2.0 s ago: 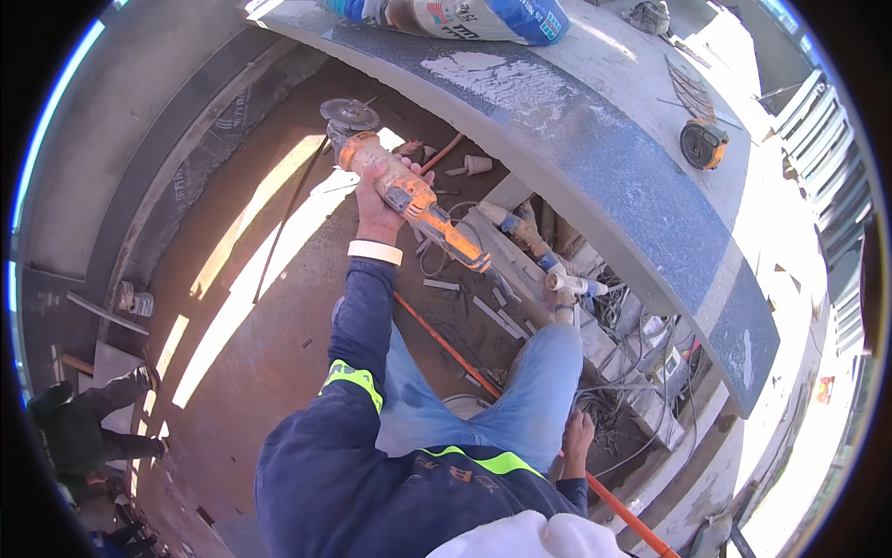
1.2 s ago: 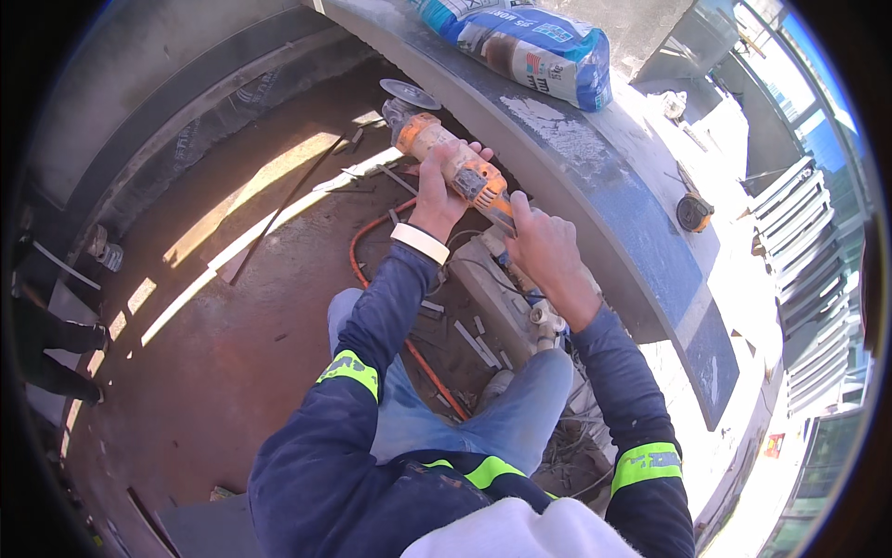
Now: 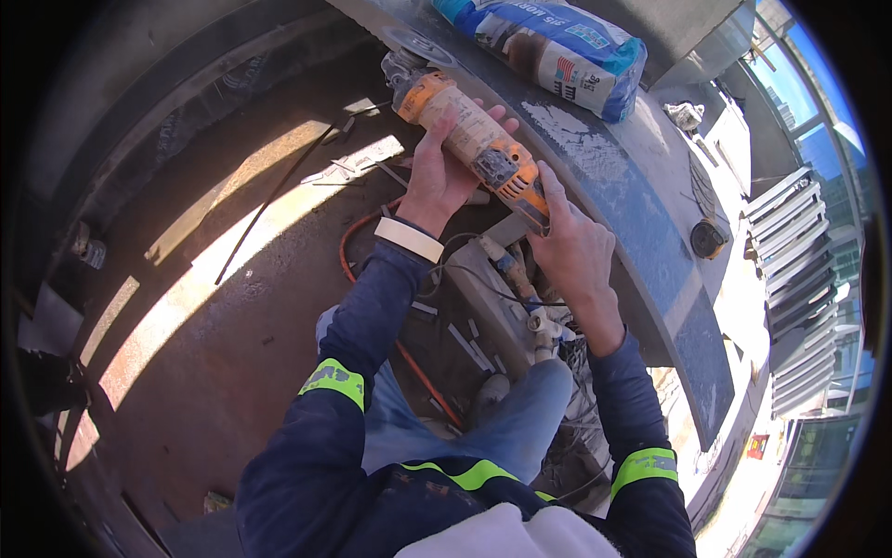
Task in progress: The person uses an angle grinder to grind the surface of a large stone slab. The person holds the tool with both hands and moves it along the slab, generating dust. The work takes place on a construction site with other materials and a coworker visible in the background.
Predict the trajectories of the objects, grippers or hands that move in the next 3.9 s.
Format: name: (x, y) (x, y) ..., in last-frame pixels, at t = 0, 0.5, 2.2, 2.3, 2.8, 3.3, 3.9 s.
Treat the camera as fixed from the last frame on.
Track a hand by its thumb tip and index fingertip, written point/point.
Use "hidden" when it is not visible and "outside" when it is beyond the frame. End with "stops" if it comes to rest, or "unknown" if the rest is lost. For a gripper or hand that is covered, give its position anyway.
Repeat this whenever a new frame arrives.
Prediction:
orange angle grinder: (468, 134) (493, 151) (509, 149) (508, 146) (493, 123) (513, 148) (495, 123)
left hand: (438, 109)/(481, 105) (485, 119)/(500, 111) (509, 128)/(529, 133) (508, 126)/(528, 132) (492, 101)/(509, 108) (518, 125)/(529, 128) (497, 103)/(509, 106)
right hand: (535, 231)/(545, 165) (549, 237)/(561, 198) (573, 236)/(576, 191) (573, 233)/(575, 189) (553, 203)/(556, 167) (576, 229)/(579, 191) (554, 205)/(557, 171)

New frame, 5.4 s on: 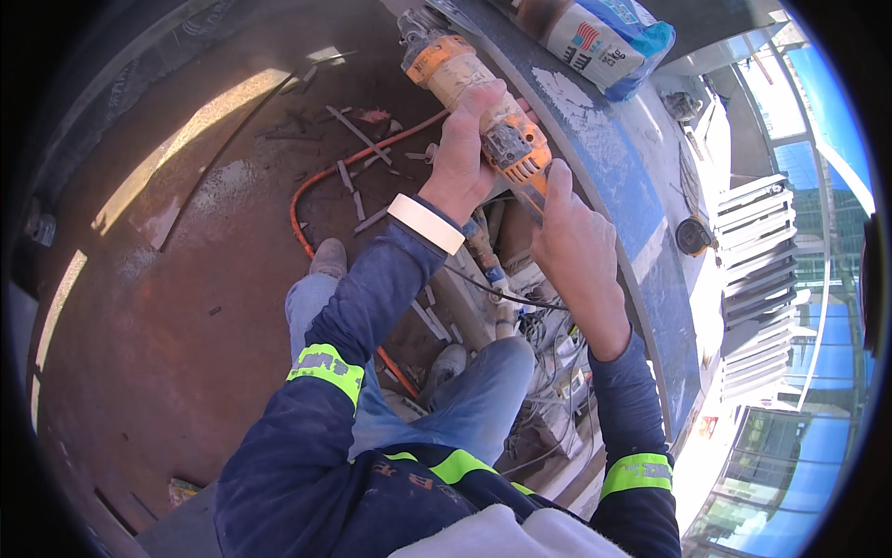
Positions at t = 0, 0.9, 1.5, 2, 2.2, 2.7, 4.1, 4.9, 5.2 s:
orange angle grinder: (484, 109) (470, 90) (479, 98) (479, 103) (492, 117) (487, 118) (493, 129) (482, 103) (479, 94)
left hand: (497, 84)/(503, 90) (479, 58)/(486, 66) (491, 73)/(495, 77) (487, 73)/(496, 80) (503, 92)/(507, 95) (503, 90)/(513, 94) (512, 103)/(513, 103) (493, 74)/(500, 82) (488, 63)/(491, 66)
right hand: (545, 220)/(560, 172) (535, 193)/(543, 154) (547, 206)/(552, 162) (541, 209)/(552, 166) (551, 226)/(563, 179) (552, 223)/(563, 177) (556, 239)/(569, 189) (546, 205)/(556, 163) (538, 199)/(547, 158)

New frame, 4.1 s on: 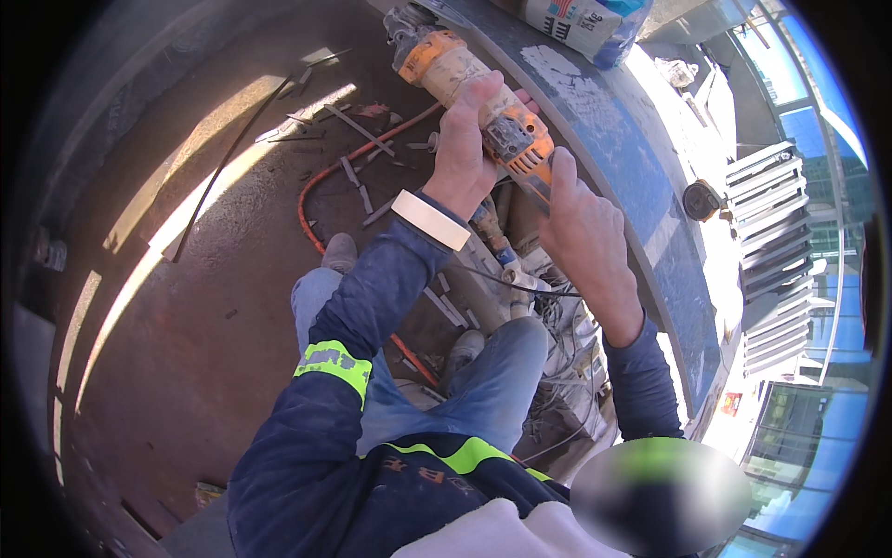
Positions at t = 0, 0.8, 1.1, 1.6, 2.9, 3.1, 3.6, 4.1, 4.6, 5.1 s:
orange angle grinder: (481, 106) (467, 82) (463, 74) (480, 101) (486, 107) (479, 96) (463, 74) (488, 103) (465, 78) (486, 111)
left hand: (493, 77)/(499, 80) (473, 52)/(484, 60) (468, 43)/(474, 46) (487, 74)/(497, 79) (493, 82)/(505, 85) (487, 70)/(499, 75) (470, 48)/(476, 47) (499, 81)/(508, 81) (470, 50)/(475, 53) (499, 83)/(502, 86)
right hand: (557, 211)/(564, 159) (543, 177)/(548, 134) (535, 172)/(539, 130) (552, 207)/(559, 155) (551, 220)/(566, 155) (547, 206)/(558, 150) (531, 174)/(540, 134) (563, 214)/(567, 160) (537, 175)/(542, 138) (563, 218)/(567, 163)

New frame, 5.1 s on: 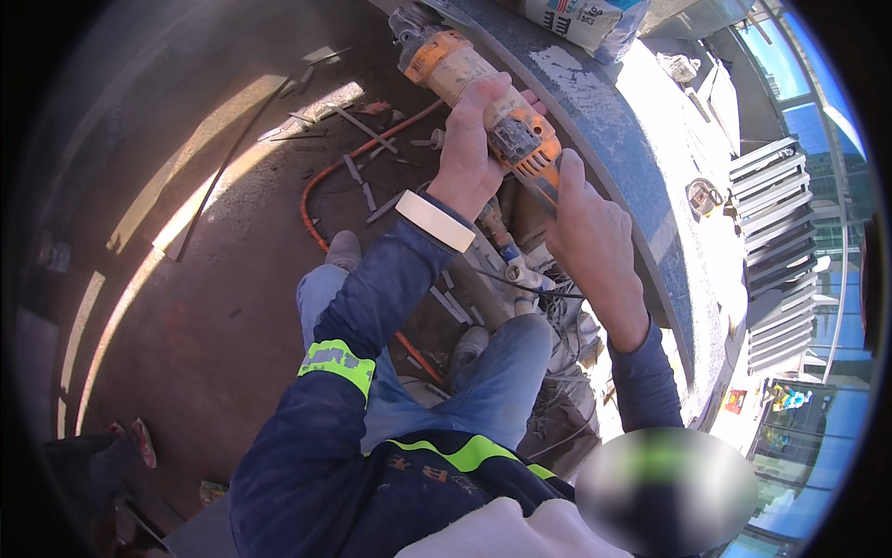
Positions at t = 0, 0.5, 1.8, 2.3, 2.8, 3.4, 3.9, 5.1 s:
orange angle grinder: (488, 106) (473, 79) (468, 73) (494, 108) (477, 85) (491, 105) (483, 92) (483, 96)
left hand: (500, 78)/(504, 81) (477, 51)/(487, 53) (472, 44)/(476, 48) (505, 78)/(514, 83) (481, 59)/(494, 64) (502, 79)/(512, 80) (493, 66)/(503, 68) (494, 67)/(504, 71)
right hand: (566, 213)/(570, 157) (547, 172)/(552, 131) (542, 171)/(546, 137) (568, 217)/(571, 163) (554, 183)/(556, 136) (567, 210)/(573, 160) (559, 197)/(564, 147) (561, 193)/(565, 150)

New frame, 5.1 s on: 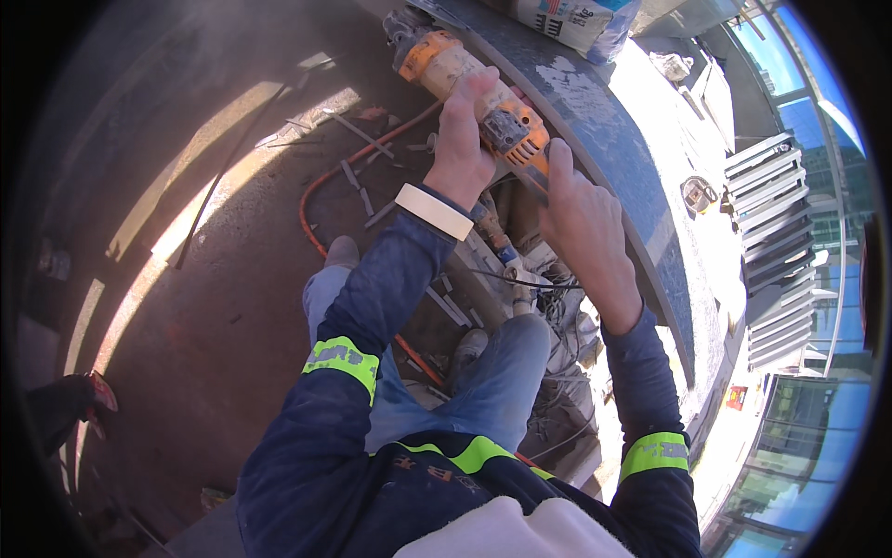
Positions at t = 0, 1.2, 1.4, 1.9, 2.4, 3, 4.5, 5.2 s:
orange angle grinder: (478, 100) (480, 99) (474, 89) (494, 119) (481, 98) (492, 116) (496, 128) (487, 104)
left hand: (488, 72)/(498, 75) (490, 72)/(498, 74) (479, 62)/(486, 64) (503, 92)/(510, 92) (486, 69)/(498, 69) (505, 91)/(515, 88) (509, 100)/(521, 108) (496, 77)/(502, 79)
right hand: (556, 195)/(559, 152) (557, 199)/(561, 153) (550, 184)/(552, 144) (565, 219)/(570, 170) (553, 196)/(554, 154) (565, 218)/(572, 172) (568, 230)/(575, 180) (555, 201)/(565, 160)

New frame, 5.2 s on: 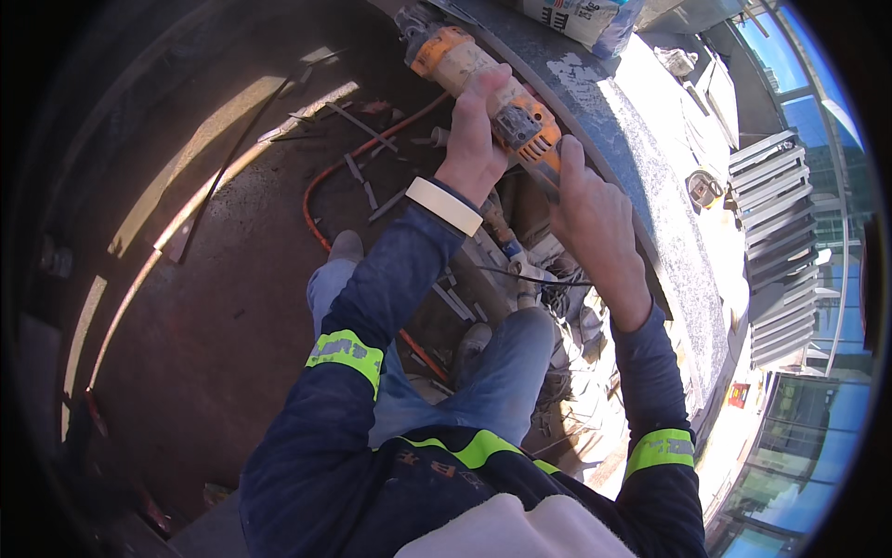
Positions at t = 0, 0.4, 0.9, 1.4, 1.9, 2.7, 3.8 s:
orange angle grinder: (492, 95) (482, 85) (506, 120) (492, 96) (493, 100) (498, 103) (507, 114)
left hand: (501, 68)/(507, 70) (489, 58)/(498, 62) (520, 93)/(528, 93) (502, 68)/(510, 71) (504, 72)/(515, 75) (506, 76)/(517, 75) (519, 86)/(526, 86)
right hand: (560, 193)/(571, 152) (556, 182)/(560, 146) (577, 217)/(586, 171) (566, 193)/(569, 152) (567, 199)/(572, 156) (569, 202)/(574, 155) (577, 213)/(583, 167)

